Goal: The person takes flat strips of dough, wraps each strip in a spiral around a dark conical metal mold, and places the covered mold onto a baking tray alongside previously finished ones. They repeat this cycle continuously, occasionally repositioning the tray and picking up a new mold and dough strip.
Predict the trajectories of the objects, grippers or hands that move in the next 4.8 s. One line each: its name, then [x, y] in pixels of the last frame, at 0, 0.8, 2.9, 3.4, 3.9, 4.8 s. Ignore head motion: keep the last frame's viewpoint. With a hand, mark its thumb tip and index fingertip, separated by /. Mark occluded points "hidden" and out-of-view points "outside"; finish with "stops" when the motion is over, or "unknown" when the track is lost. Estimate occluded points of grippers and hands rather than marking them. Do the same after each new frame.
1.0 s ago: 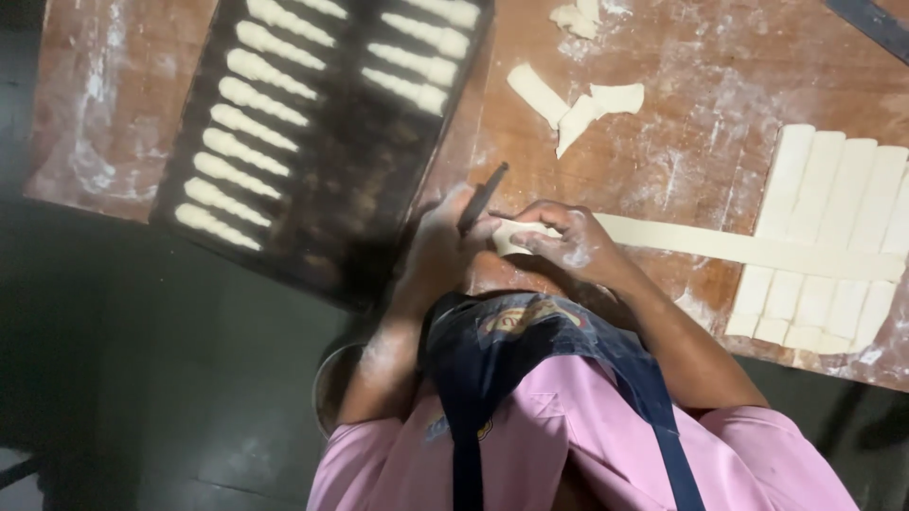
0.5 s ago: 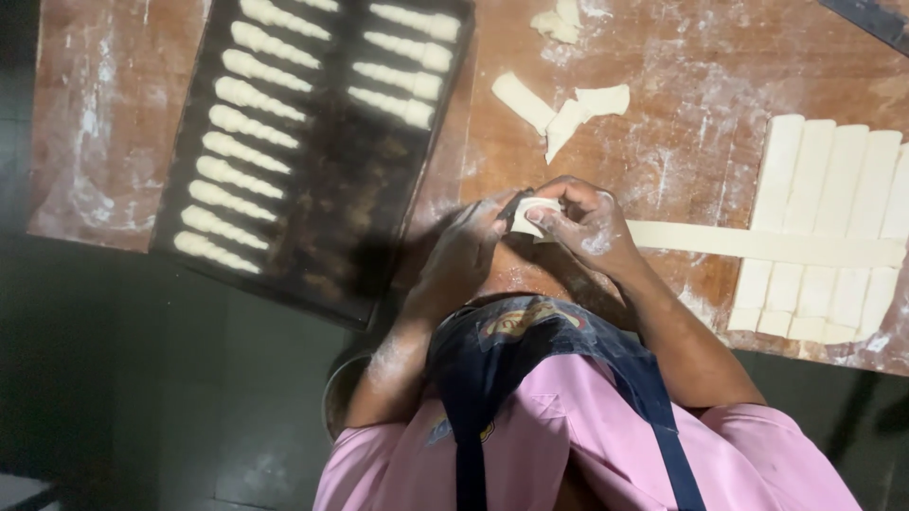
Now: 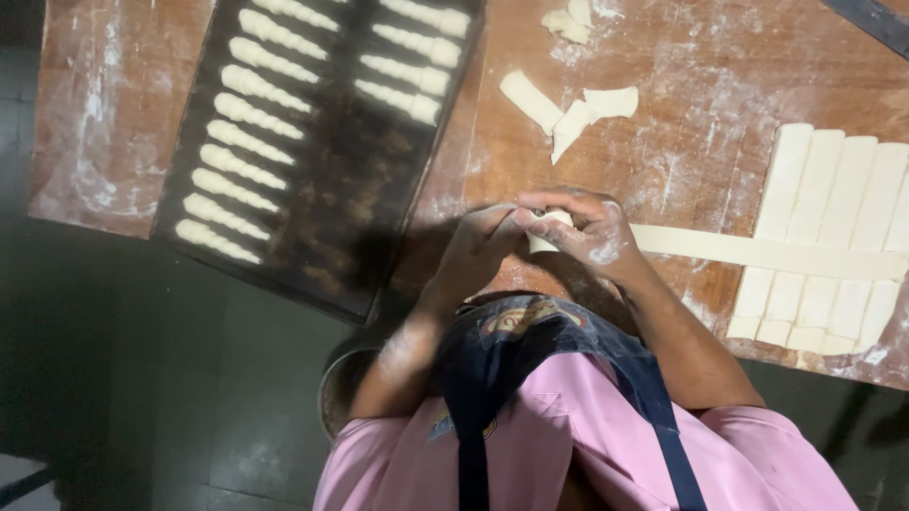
dark conical metal mold: [530, 214] [544, 219] [551, 201] [559, 163] [581, 162] [597, 152]
long flat dough strip: [710, 246] [726, 251] [569, 184] [568, 160] [590, 159] [590, 159]
left hand: [522, 216]/[527, 229] [546, 241]/[541, 227] [502, 245]/[523, 253] [500, 228]/[506, 229] [499, 228]/[500, 219] [519, 196]/[535, 218]
right hand: [535, 224]/[531, 203] [546, 214]/[547, 195] [531, 230]/[530, 196] [522, 206]/[526, 178] [528, 210]/[536, 174] [553, 195]/[546, 167]

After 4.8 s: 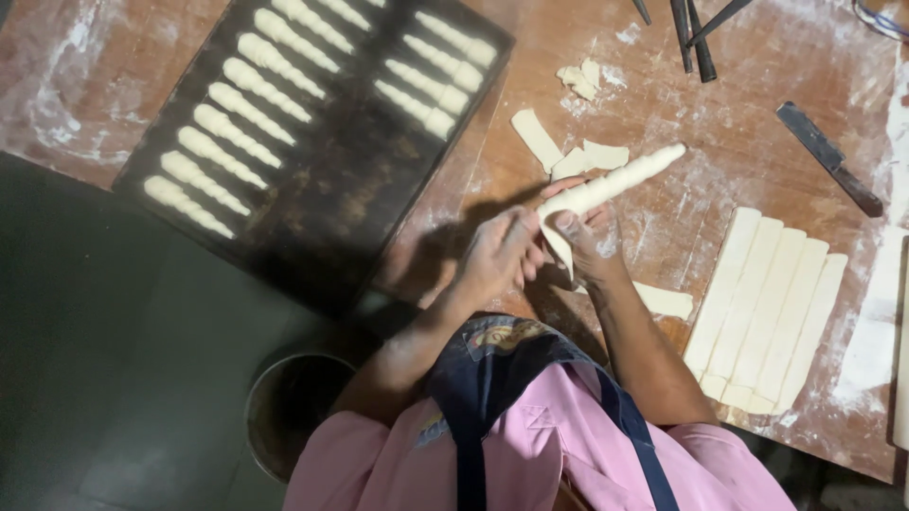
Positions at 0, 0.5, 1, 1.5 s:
dark conical metal mold: [604, 186] [596, 183] [588, 200] [495, 213]
long flat dough strip: [596, 192] [585, 189] [578, 205] [499, 236]
left hand: [529, 214]/[538, 238] [534, 214]/[531, 235] [503, 214]/[505, 246] [507, 251]/[509, 234]
right hand: [559, 218]/[551, 193] [570, 200]/[550, 187] [536, 237]/[533, 203] [514, 262]/[526, 257]

